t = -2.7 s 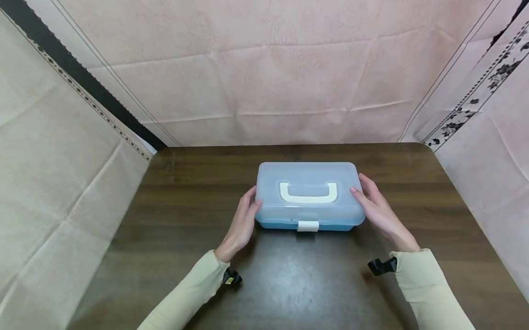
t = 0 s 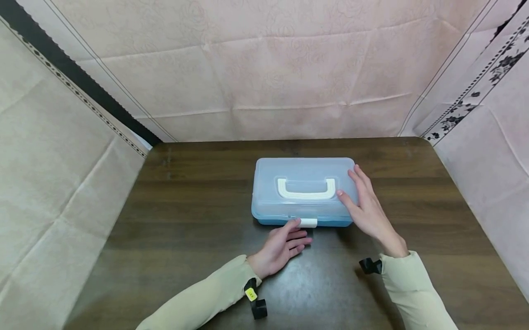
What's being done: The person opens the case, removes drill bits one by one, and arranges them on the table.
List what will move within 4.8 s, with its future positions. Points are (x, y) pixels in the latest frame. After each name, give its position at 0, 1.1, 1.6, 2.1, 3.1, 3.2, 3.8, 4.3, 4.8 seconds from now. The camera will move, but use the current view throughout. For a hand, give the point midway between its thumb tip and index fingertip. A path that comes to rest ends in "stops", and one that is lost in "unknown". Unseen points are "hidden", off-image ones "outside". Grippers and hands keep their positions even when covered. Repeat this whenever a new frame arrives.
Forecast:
left hand: (299, 223) (300, 227) (299, 234) (297, 235) (291, 233) (286, 233) (248, 218) (255, 205) (257, 204)

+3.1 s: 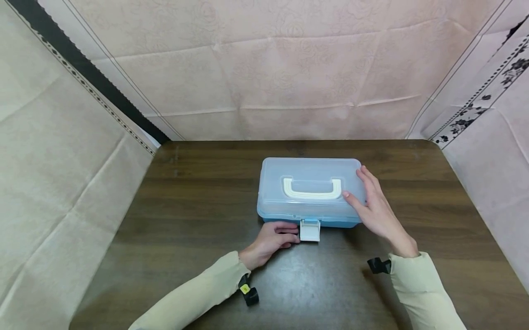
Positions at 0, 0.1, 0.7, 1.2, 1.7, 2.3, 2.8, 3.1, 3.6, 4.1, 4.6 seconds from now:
left hand: (296, 233) (291, 233) (254, 216) (261, 204) (263, 203) (263, 202) (261, 202) (261, 198) (258, 195) (257, 190) (255, 184)
right hand: (349, 182) (351, 183) (366, 190) (359, 202) (355, 204) (355, 205) (357, 204) (361, 200) (365, 198) (369, 192) (366, 183)

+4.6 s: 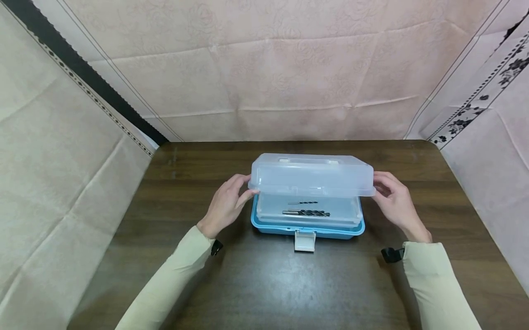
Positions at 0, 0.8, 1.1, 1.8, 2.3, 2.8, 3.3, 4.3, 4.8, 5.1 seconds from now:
left hand: (253, 185) (251, 168) (252, 166) (252, 166) (254, 171) (255, 177) (256, 178) (256, 180) (253, 180) (250, 171)
right hand: (364, 183) (362, 173) (363, 170) (357, 166) (352, 171) (349, 178) (348, 178) (350, 178) (353, 184) (349, 200)

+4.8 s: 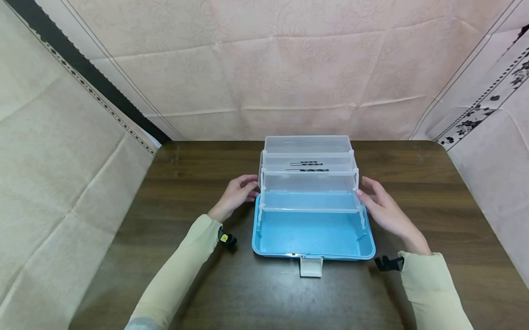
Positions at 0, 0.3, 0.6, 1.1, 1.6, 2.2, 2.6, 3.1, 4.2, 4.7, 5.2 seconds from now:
left hand: (255, 180) (252, 171) (262, 166) (280, 152) (287, 161) (290, 164) (290, 165) (289, 164) (286, 163) (284, 162) (280, 158)
right hand: (358, 185) (354, 203) (351, 212) unknown

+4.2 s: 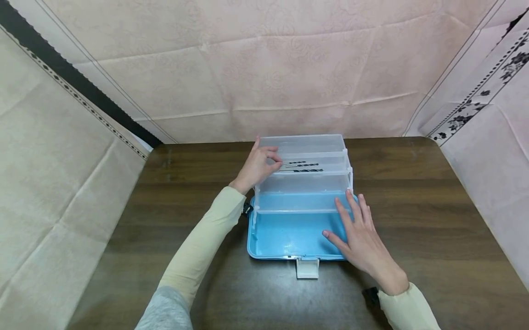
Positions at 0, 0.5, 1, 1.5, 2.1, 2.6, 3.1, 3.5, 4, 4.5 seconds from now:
small black drill bit: (293, 162) (290, 161) (288, 158) (284, 157) (266, 151) (250, 154) (239, 163) (234, 171) (234, 176) (232, 181)
left hand: (280, 164) (277, 163) (273, 159) (270, 155) (254, 142) (241, 141) (236, 149) (236, 159) (232, 165) (230, 169)

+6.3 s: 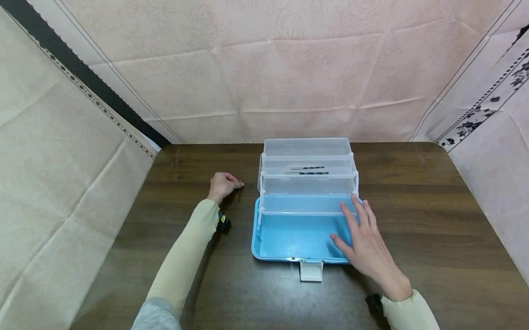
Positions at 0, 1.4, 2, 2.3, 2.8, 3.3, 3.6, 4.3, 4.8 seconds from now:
left hand: (239, 184) (238, 179) (247, 150) (265, 149) (284, 159) (288, 166) (289, 168) (288, 164) (293, 162)

